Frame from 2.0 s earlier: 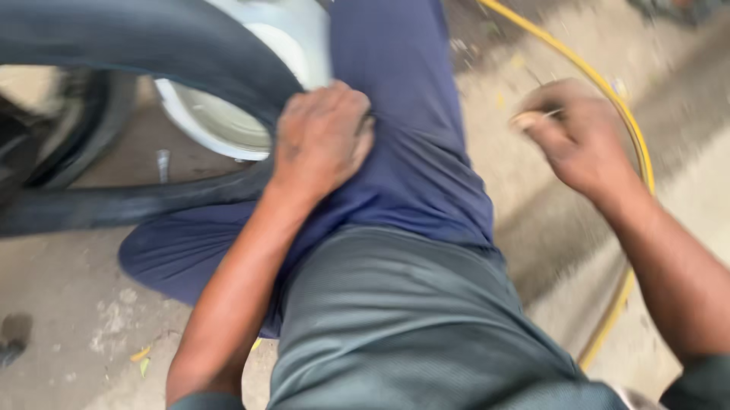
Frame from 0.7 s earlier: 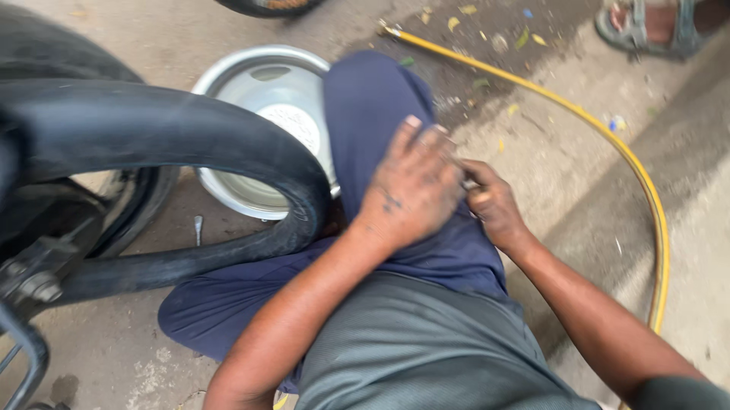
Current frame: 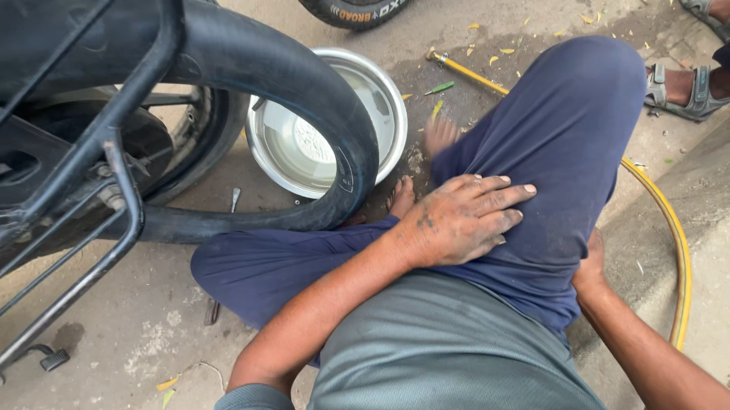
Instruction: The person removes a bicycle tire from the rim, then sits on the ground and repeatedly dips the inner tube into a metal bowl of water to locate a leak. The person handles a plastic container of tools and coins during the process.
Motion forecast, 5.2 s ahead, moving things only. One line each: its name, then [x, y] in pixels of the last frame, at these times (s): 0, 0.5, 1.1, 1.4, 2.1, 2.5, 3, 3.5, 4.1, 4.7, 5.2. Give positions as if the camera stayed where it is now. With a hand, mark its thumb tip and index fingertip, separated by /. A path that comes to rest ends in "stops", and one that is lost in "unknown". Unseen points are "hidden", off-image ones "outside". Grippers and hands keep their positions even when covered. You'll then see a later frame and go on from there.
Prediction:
clear plastic tool container: hidden hidden outside outside outside outside [222, 343] [246, 298] [243, 293] [246, 284] [253, 290]
yellow patch packet: hidden hidden outside outside outside outside outside [279, 218] [300, 201] [302, 209] [311, 247]
metal scissors: hidden hidden hidden outside outside outside outside outside [265, 211] [296, 235] [329, 262]
red and yellow glue tube: hidden hidden outside outside outside outside outside outside outside [290, 308] [306, 322]
left hand: [497, 244]/[514, 219] [447, 217]/[447, 191] [292, 281]/[251, 310] [316, 294]/[295, 308] outside outside [190, 372]/[184, 368] [233, 333]/[232, 341] [241, 329]/[233, 336] [240, 326]/[232, 334] [249, 325]/[241, 334]
right hand: [560, 226]/[562, 211] [523, 139]/[549, 141] [325, 101]/[334, 86] [292, 97]/[300, 80] [330, 127]/[336, 111] [359, 126]/[367, 110] [409, 149]/[408, 143] [280, 227]/[291, 216] [256, 304]/[231, 304] [282, 284]/[270, 278] [267, 243]/[256, 231]

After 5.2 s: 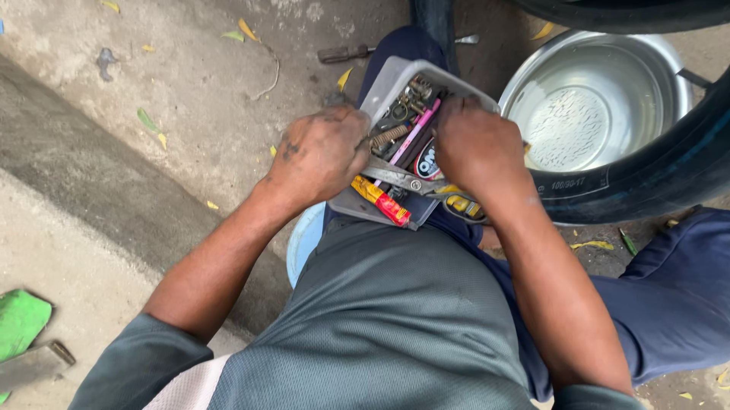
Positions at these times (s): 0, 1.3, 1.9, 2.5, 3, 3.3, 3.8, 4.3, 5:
clear plastic tool container: [408, 142] [399, 136] [378, 136] [371, 133] [372, 130] [377, 127] [392, 117] [390, 118] [404, 119]
yellow patch packet: [447, 177] [385, 211] stops
metal scissors: [420, 186] [447, 227] stops
left hand: [363, 141]/[351, 134] [410, 141]/[428, 113] [391, 119]/[396, 109] [388, 115]/[403, 92] [382, 111]/[397, 88] [395, 115]/[402, 96] [402, 115]/[409, 93] [406, 107]/[417, 86] [421, 105]/[432, 83]
right hand: [447, 130]/[457, 112] [440, 160]/[446, 156] [427, 165]/[438, 152] [423, 163]/[432, 156] [423, 158]/[432, 155] [423, 157]/[432, 157] [432, 159]/[434, 151] [430, 157]/[434, 152] [439, 157]/[435, 144]

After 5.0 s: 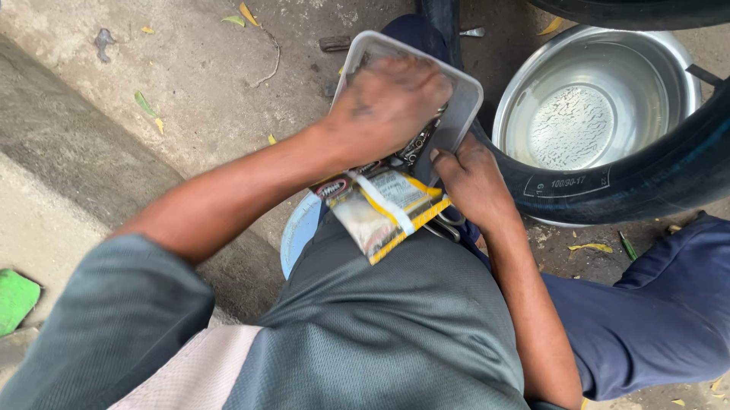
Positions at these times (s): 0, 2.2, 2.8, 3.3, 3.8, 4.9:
clear plastic tool container: [405, 114] [395, 129] [396, 137] [402, 134] hidden [396, 127]
metal scissors: [445, 227] [490, 98] [445, 95] stops
left hand: [422, 100]/[434, 78] [406, 41]/[419, 41] [431, 34]/[436, 40] [434, 37]/[438, 39] unknown
right hand: [438, 154]/[434, 141] [491, 106]/[521, 75] [407, 185]/[401, 178] [408, 174]/[408, 173] [405, 170]/[408, 168] [407, 58]/[421, 64]

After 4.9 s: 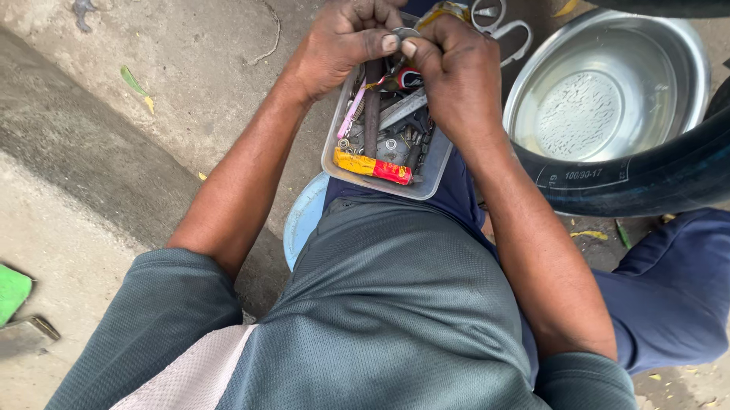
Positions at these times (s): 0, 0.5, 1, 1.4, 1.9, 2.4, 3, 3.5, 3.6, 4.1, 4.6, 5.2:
clear plastic tool container: [390, 120] [390, 120] [390, 120] [390, 120] [391, 113] [278, 0] [358, 61] stops
silver coin: [404, 40] [403, 26] [391, 27] outside hidden hidden hidden hidden hidden hidden hidden hidden
left hand: [400, 39]/[401, 26] [389, 21]/[393, 26] [385, 24]/[388, 20] outside [347, 85]/[338, 67] [224, 8]/[228, 0] [286, 52]/[285, 79] outside outside outside [525, 374]/[553, 356] [469, 368]/[482, 369]
right hand: [407, 42]/[421, 48] [424, 26]/[426, 28] [428, 30]/[420, 42] [468, 102]/[464, 102] [419, 131]/[439, 123] [607, 365]/[588, 350] [508, 369]/[495, 366] [476, 338]/[483, 336] [491, 340]/[487, 339] [477, 344]/[470, 337] [473, 363]/[472, 361] [429, 370]/[442, 368]

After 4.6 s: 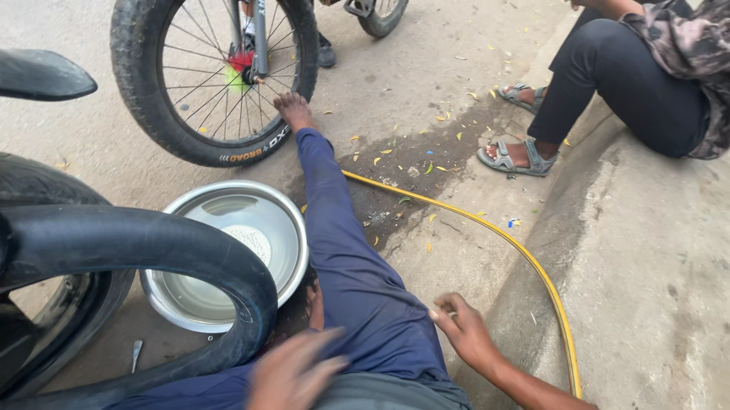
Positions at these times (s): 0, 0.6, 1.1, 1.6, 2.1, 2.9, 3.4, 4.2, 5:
silver coin: hidden hidden hidden hidden hidden hidden hidden [464, 310] [353, 262]
gold coin: hidden hidden hidden hidden hidden hidden hidden [486, 346] [424, 280]
left hand: [347, 352]/[340, 319] [433, 325]/[434, 310] [440, 331]/[439, 327] [438, 303]/[425, 296] [434, 300]/[432, 302] [437, 311]/[423, 307] [423, 328]/[420, 330] [414, 276]/[411, 280] [338, 253]/[359, 232]
right hand: [431, 319]/[435, 315] [448, 362]/[447, 345] [446, 356]/[448, 354] [441, 340]/[439, 325] [446, 321]/[449, 299] [439, 335]/[449, 315] [428, 348]/[438, 323] [476, 314]/[457, 313] [412, 246]/[403, 251]

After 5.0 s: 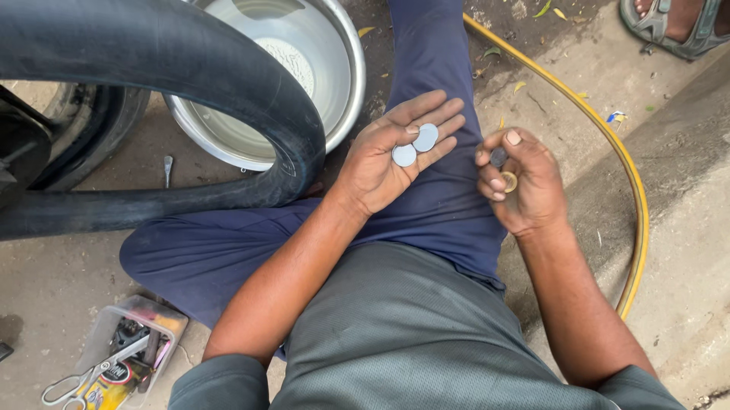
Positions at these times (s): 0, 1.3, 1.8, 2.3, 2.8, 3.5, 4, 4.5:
silver coin: [404, 155] [392, 152] [411, 162] [399, 146] [402, 132] outside hidden hidden
silver coin: [425, 138] [420, 127] [434, 145] [420, 118] hidden hidden hidden hidden
dull silver coin: [498, 157] [468, 122] [437, 120] hidden hidden hidden hidden hidden
gold coin: [508, 181] [476, 154] [445, 146] [418, 119] hidden hidden hidden hidden
left hand: [411, 123]/[441, 97] [372, 104]/[420, 94] [385, 101]/[437, 112] [349, 97]/[424, 84] [350, 96]/[421, 81] [358, 108]/[376, 110] [283, 175]/[303, 169] [315, 162]/[343, 152]
right hand: [507, 134]/[493, 138] [477, 114]/[473, 114] [443, 116]/[439, 101] [401, 162]/[412, 135] [402, 143]/[413, 129] outside unknown

